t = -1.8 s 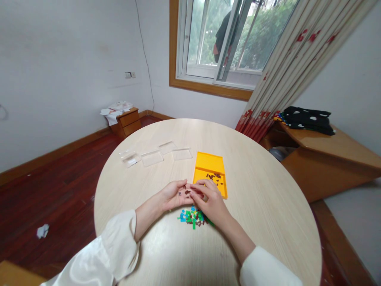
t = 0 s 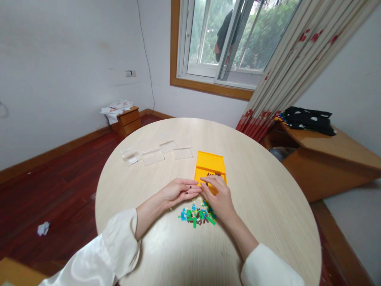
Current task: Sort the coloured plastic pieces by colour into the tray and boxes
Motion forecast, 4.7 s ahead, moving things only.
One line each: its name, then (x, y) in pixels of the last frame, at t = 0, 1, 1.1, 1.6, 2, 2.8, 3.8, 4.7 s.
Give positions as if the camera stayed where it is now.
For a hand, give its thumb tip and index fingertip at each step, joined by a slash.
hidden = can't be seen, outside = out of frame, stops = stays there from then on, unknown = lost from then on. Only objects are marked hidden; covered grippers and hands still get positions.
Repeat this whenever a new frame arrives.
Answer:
small brown plastic piece: hidden hidden hidden hidden hidden (185, 190) (197, 187) (208, 177)
left hand: (192, 191)/(199, 185) (193, 185)/(199, 184) (192, 182)/(197, 184) (197, 182)/(200, 181) (198, 185)/(202, 184) (188, 181)/(196, 182) (194, 184)/(197, 187) (189, 176)/(197, 182)
right hand: (203, 183)/(199, 180) (197, 187)/(196, 188) (201, 185)/(200, 185) (198, 186)/(193, 186) (193, 191)/(190, 193) (213, 178)/(211, 180) (199, 187)/(195, 188) (209, 181)/(206, 178)

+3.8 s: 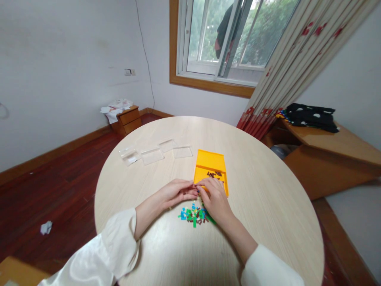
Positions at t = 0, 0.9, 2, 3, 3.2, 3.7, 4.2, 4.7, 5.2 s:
small brown plastic piece: hidden (179, 192) hidden (180, 191) (186, 187) (200, 178) (210, 175) hidden hidden
small brown plastic piece: (196, 187) (208, 176) hidden hidden hidden hidden hidden hidden hidden
left hand: (193, 184)/(196, 187) (188, 175)/(196, 181) (196, 187)/(196, 189) (182, 171)/(196, 179) (182, 171)/(196, 180) (188, 174)/(194, 179) (180, 169)/(171, 177) (189, 176)/(177, 181) (196, 182)/(184, 187)
right hand: (198, 186)/(195, 188) (208, 180)/(205, 177) (197, 186)/(195, 190) (200, 183)/(195, 180) (182, 194)/(178, 193) (200, 177)/(198, 181) (213, 177)/(209, 179) (203, 211)/(198, 212) (205, 212)/(202, 219)

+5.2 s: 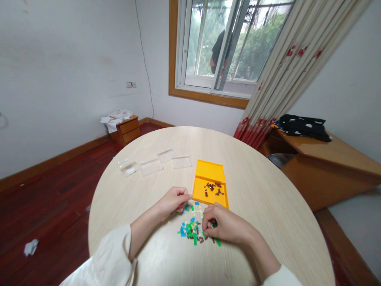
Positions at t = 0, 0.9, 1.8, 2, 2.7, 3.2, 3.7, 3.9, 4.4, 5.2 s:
small brown plastic piece: hidden hidden (200, 205) (206, 202) (206, 199) (206, 199) (205, 196) (205, 195) (201, 198) (198, 203)
left hand: (197, 196)/(184, 201) (197, 198)/(185, 202) (199, 200)/(187, 204) (201, 207)/(191, 210) (192, 232)/(195, 238) (188, 228)/(192, 234) (196, 220)/(198, 219) (199, 217)/(195, 212) (197, 209)/(197, 203) (199, 206)/(199, 208)
right hand: (207, 228)/(203, 236) (203, 228)/(198, 232) (204, 208)/(198, 209) (207, 203)/(205, 204) (207, 202)/(205, 203) (207, 202)/(205, 204) (204, 198)/(202, 196) (204, 197)/(203, 195) (202, 203)/(200, 196) (196, 205)/(197, 208)

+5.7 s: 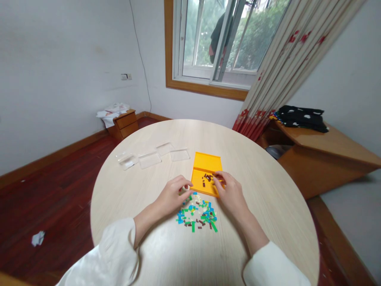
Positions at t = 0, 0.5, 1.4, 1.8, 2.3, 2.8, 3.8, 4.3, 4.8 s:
left hand: (191, 190)/(192, 188) (192, 195)/(187, 200) (186, 224)/(187, 223) (187, 220)/(189, 220) (189, 213)/(191, 217) (192, 200)/(195, 199) (192, 181)/(188, 186) (191, 181)/(186, 187) (192, 186)/(190, 186)
right hand: (215, 178)/(213, 175) (200, 203)/(199, 207) (200, 201)/(199, 206) (199, 199)/(193, 198) (200, 194)/(195, 196) (196, 197)/(196, 196) (200, 191)/(194, 188) stops

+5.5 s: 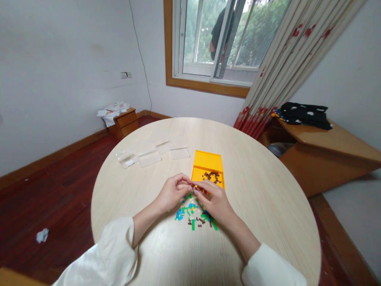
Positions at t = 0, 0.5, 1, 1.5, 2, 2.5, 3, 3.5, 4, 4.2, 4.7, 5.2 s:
left hand: (196, 189)/(191, 185) (196, 190)/(189, 185) (194, 184)/(189, 183) (188, 176)/(185, 177) (189, 179)/(186, 180) (189, 193)/(188, 195) (188, 234)/(189, 224) (186, 217)/(188, 220) (187, 214)/(190, 218) (189, 209)/(193, 211) (187, 180)/(185, 182) (186, 180)/(187, 180)
right hand: (196, 190)/(189, 184) (194, 191)/(188, 188) (198, 188)/(192, 188) (220, 174)/(214, 166) (216, 177)/(210, 175) (198, 231)/(193, 232) (203, 221)/(197, 220) (202, 219)/(192, 219) (199, 217)/(195, 222) (199, 216)/(196, 223) (199, 216)/(194, 220) (202, 213)/(196, 217)

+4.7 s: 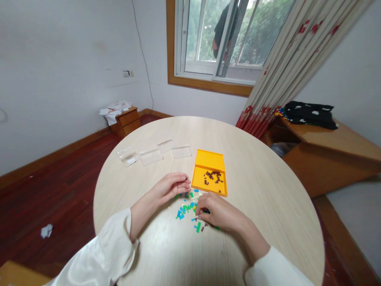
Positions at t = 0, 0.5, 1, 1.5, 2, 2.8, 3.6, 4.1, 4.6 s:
small brown plastic piece: hidden (183, 181) (183, 181) (184, 183) (186, 187) hidden (182, 189) hidden hidden
left hand: (189, 178)/(187, 180) (188, 179)/(189, 178) (188, 185)/(190, 178) (187, 181)/(192, 178) (191, 186)/(196, 184) (187, 182)/(182, 183) (188, 182)/(194, 186) (186, 181)/(177, 186) (193, 185)/(181, 191)
right hand: (200, 214)/(196, 218) (204, 212)/(198, 216) (206, 211)/(200, 217) (201, 195)/(199, 198) (199, 189)/(195, 191) (198, 218)/(194, 222) (199, 192)/(197, 196) (202, 220)/(200, 220) (208, 219)/(204, 224)

